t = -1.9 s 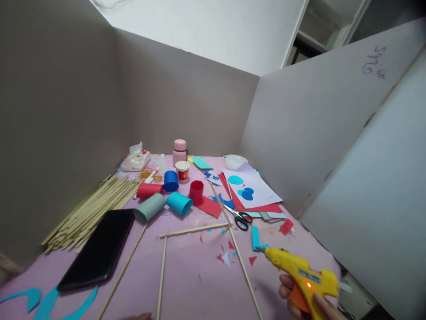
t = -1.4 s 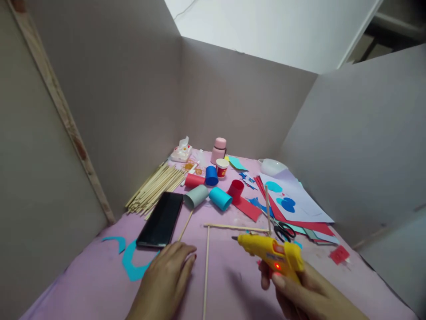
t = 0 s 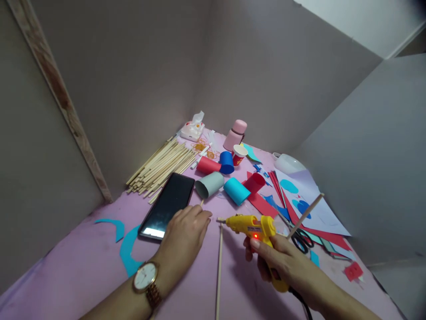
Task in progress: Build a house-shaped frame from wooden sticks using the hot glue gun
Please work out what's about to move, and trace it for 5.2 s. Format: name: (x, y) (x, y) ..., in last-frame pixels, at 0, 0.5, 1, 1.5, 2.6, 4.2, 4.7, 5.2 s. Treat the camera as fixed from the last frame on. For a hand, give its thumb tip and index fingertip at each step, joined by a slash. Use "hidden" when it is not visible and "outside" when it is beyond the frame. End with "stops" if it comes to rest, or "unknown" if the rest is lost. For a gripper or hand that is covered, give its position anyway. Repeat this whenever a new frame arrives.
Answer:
yellow hot glue gun: (258, 231) (255, 225) (253, 223) (255, 224) (254, 223) (364, 299) (358, 299) (358, 299)
thin wooden stick: (199, 211) (199, 211) (199, 211) (199, 211) (199, 211) (199, 231) (283, 232) (297, 228)
left hand: (207, 221)/(211, 221) (214, 248)/(219, 256) (215, 247)/(221, 251) (215, 249)/(221, 254) (214, 252)/(220, 254) (190, 238)/(184, 252) (265, 230)/(262, 234) (223, 249)/(223, 258)
right hand: (248, 236)/(249, 258) (249, 232)/(251, 257) (247, 231)/(251, 256) (248, 233)/(254, 259) (249, 236)/(263, 260) (359, 310)/(354, 297) (272, 259)/(258, 229) (281, 223)/(269, 230)

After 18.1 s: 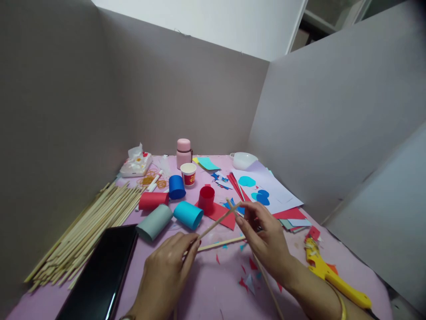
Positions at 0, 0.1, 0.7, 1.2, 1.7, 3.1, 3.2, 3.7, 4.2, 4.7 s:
thin wooden stick: (212, 227) (211, 226) (211, 224) (212, 225) (228, 208) (229, 229) (230, 228) (230, 228) (234, 252) (223, 256)
left hand: (197, 244)/(201, 241) (197, 243)/(200, 240) (195, 244)/(198, 242) (197, 234)/(198, 225) (237, 204)/(235, 197) (244, 210)/(239, 210) (244, 210)/(239, 209) (244, 211)/(239, 205) (238, 212)/(237, 205) (216, 221)/(212, 198)
right hand: (240, 218)/(236, 209) (237, 216)/(233, 207) (229, 208)/(223, 206) (229, 209)/(224, 208) (233, 208)/(232, 218) (254, 214)/(247, 209) (256, 214)/(249, 209) (259, 217)/(251, 211) (251, 223)/(244, 218) (266, 251)/(261, 247)

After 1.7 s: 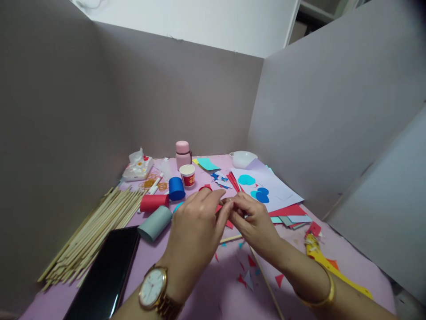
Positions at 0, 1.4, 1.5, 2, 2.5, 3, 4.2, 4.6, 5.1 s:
thin wooden stick: (221, 207) (222, 227) (223, 226) (224, 227) (228, 250) (221, 254) (210, 239) (210, 234) (208, 233)
left hand: (228, 203)/(227, 196) (233, 209)/(231, 209) (233, 208)/(230, 208) (233, 209)/(230, 204) (228, 211)/(229, 204) (206, 220)/(203, 199) (172, 260)/(181, 258) (173, 259)/(182, 262) (172, 257)/(182, 264)
right hand: (226, 207)/(224, 217) (245, 213)/(240, 208) (248, 212)/(242, 207) (251, 215)/(245, 210) (244, 221)/(238, 216) (263, 248)/(259, 244) (241, 223)/(239, 214) (234, 217)/(232, 208) (233, 216)/(230, 207)

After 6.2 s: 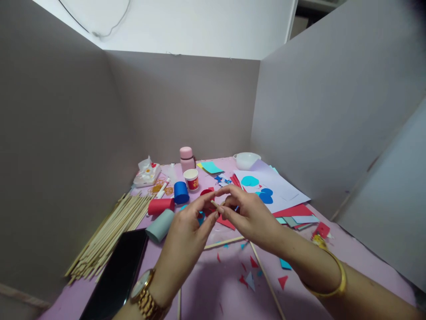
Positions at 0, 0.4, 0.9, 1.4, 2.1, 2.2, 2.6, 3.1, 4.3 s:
thin wooden stick: (217, 214) (217, 210) (208, 216) (208, 216) (208, 222) (207, 223) (205, 229) (201, 232) (205, 230)
left hand: (217, 211)/(219, 192) (218, 210)/(220, 202) (216, 213)/(218, 205) (216, 213)/(219, 202) (217, 217)/(224, 204) (217, 217)/(224, 203) (199, 229)/(199, 212) (180, 258)/(185, 262) (182, 257)/(180, 269)
right hand: (221, 208)/(212, 200) (224, 200)/(221, 200) (215, 214)/(211, 215) (217, 213)/(213, 216) (218, 214)/(211, 217) (218, 214)/(212, 217) (218, 213)/(213, 218) (218, 214)/(213, 219) (216, 220)/(211, 214)

